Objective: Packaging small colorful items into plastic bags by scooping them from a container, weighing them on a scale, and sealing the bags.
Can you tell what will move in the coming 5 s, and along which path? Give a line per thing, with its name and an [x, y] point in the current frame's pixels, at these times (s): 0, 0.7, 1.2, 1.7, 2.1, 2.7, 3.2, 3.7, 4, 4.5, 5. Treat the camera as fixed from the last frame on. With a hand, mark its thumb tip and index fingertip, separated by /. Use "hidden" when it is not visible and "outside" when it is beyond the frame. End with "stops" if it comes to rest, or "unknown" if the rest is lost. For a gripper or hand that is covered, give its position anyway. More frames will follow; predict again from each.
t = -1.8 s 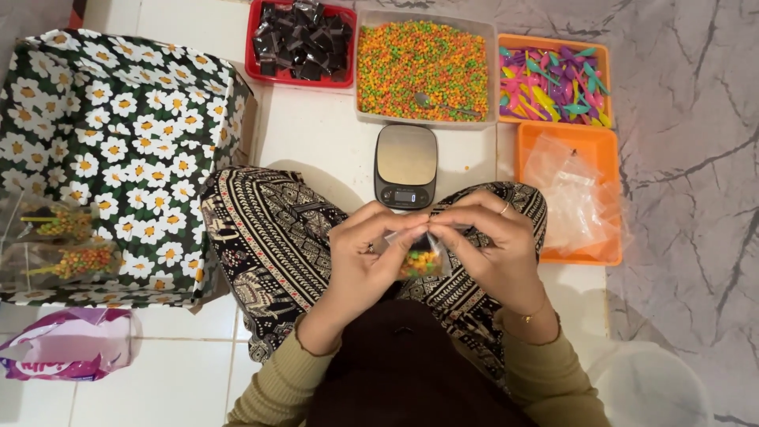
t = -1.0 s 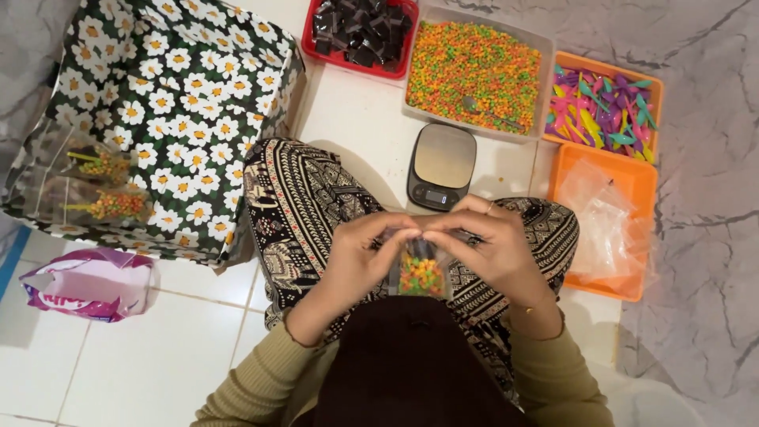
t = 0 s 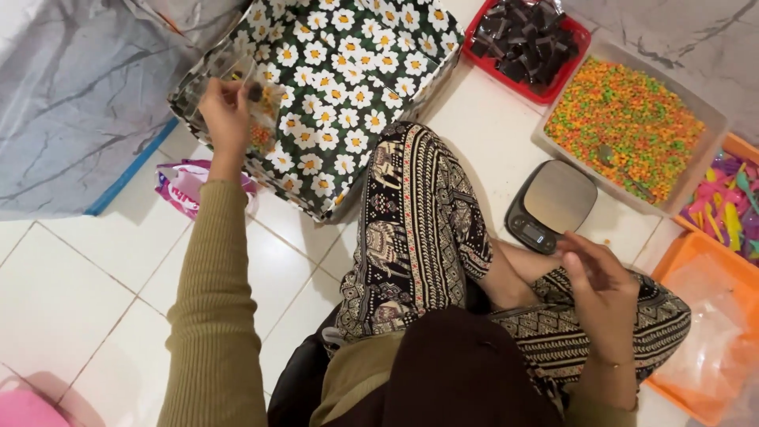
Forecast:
filled clear bag with colorful pellets and dark packet: [262, 98] [276, 96] [296, 105] stops
small clear zip bag: hidden hidden hidden hidden outside [721, 297] [692, 316] [728, 323] [728, 310] [746, 315] [748, 307]
left hand: [242, 90]/[243, 93] [250, 79]/[249, 58] [541, 149]/[550, 147] [629, 253]/[646, 256] [653, 323]/[675, 317] [710, 298]/[717, 291] [703, 301]/[734, 267] [700, 301]/[707, 295] [709, 329]/[710, 322] [743, 356]/[742, 341] [735, 328]/[725, 326]
right hand: [568, 257]/[567, 235] [574, 241]/[571, 223] [704, 307]/[704, 300] [627, 337]/[663, 350] [752, 372]/[743, 381] [689, 309]/[737, 311] [707, 318]/[709, 309] [724, 316]/[758, 319] [727, 316]/[749, 310] [734, 330]/[737, 320] [734, 321]/[743, 310]

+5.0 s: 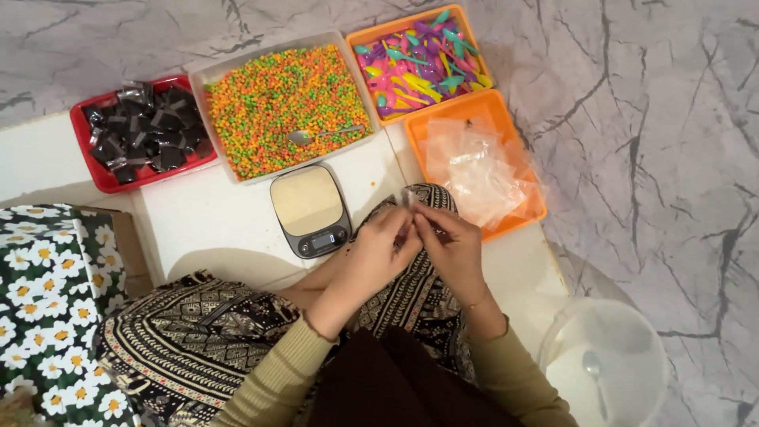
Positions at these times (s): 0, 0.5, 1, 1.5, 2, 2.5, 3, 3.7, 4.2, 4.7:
small clear zip bag: [410, 203] [398, 205] [411, 204] [397, 155] [388, 142] [384, 142] [387, 161] [301, 188] [210, 142] [208, 132]
small yellow plastic spoon: hidden hidden hidden hidden [419, 93] [406, 114] [390, 160] [301, 190] [214, 140] [211, 129]
metal scooping spoon: [319, 135] [319, 135] [319, 135] [319, 135] [319, 135] [319, 135] [319, 135] [319, 135] [327, 142] [334, 104]
left hand: [417, 227]/[411, 232] [391, 213]/[383, 224] [423, 232]/[418, 172] [413, 177]/[398, 127] [403, 160]/[388, 117] [398, 159]/[375, 117] [402, 180]/[377, 134] [332, 188]/[298, 154] [245, 148]/[192, 118] [240, 137]/[188, 111]
right hand: [416, 218]/[413, 205] [405, 204]/[413, 198] [417, 213]/[424, 205] [430, 114]/[429, 112] [424, 111]/[425, 113] [433, 111]/[438, 112] [407, 158]/[415, 156] [332, 152]/[329, 150] [350, 142]/[354, 135] [347, 80]/[349, 86]

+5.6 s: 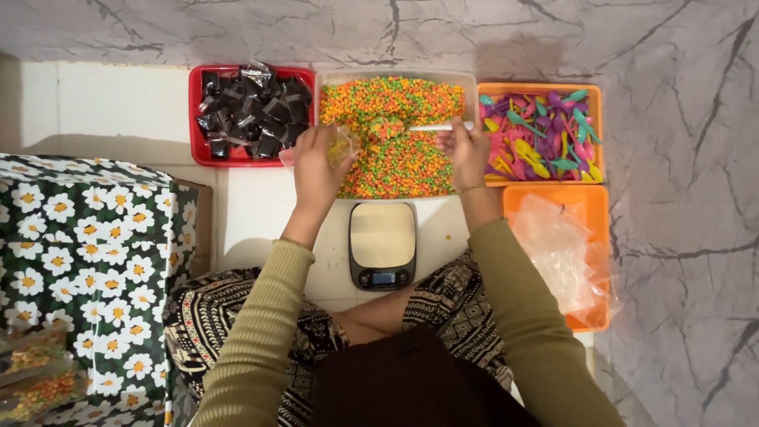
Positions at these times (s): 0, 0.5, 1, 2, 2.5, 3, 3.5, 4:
small clear zip bag: [334, 147] [356, 138] [337, 143] [356, 137] [346, 143] [358, 144] [350, 144] [347, 142]
small yellow plastic spoon: [338, 148] [352, 142] [337, 147] [343, 146] [346, 146] [359, 147] [355, 145] [352, 143]
metal scooping spoon: [415, 128] [389, 129] [393, 174] [420, 127] [404, 162] [411, 130] [431, 150] [415, 151]
left hand: [356, 160]/[337, 133] [375, 157]/[353, 117] [356, 157]/[338, 130] [375, 145]/[360, 125] [363, 159]/[342, 126] [374, 165]/[356, 130] [369, 146]/[356, 136] [366, 155]/[342, 127]
right hand: [455, 117]/[446, 123] [410, 130]/[404, 125] [412, 163]/[406, 167] [445, 139]/[441, 135] [433, 154]/[424, 158] [446, 118]/[434, 125] [447, 145]/[438, 156] [456, 142]/[446, 148]

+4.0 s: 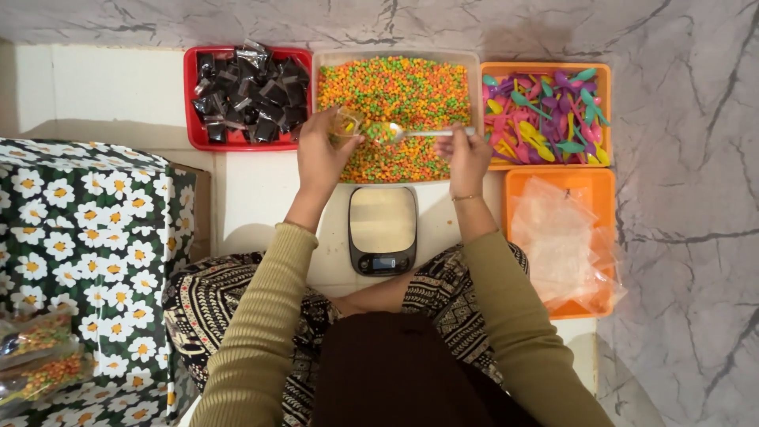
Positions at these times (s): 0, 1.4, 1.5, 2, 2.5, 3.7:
small clear zip bag: [344, 125] [345, 128] [348, 129] [358, 131] [361, 132] [400, 246]
small yellow plastic spoon: [349, 126] [348, 127] [352, 129] [359, 130] [366, 132] [404, 241]
metal scooping spoon: [414, 134] [429, 130] [425, 121] [414, 116] [436, 125] [415, 185]
left hand: [363, 139]/[338, 109] [368, 140]/[337, 109] [372, 142]/[343, 110] [383, 148]/[357, 112] [381, 142]/[354, 112] [382, 276]/[341, 234]
right hand: [456, 124]/[446, 130] [473, 124]/[460, 129] [477, 113]/[463, 118] [455, 99]/[440, 109] [481, 122]/[469, 123] [421, 249]/[422, 241]

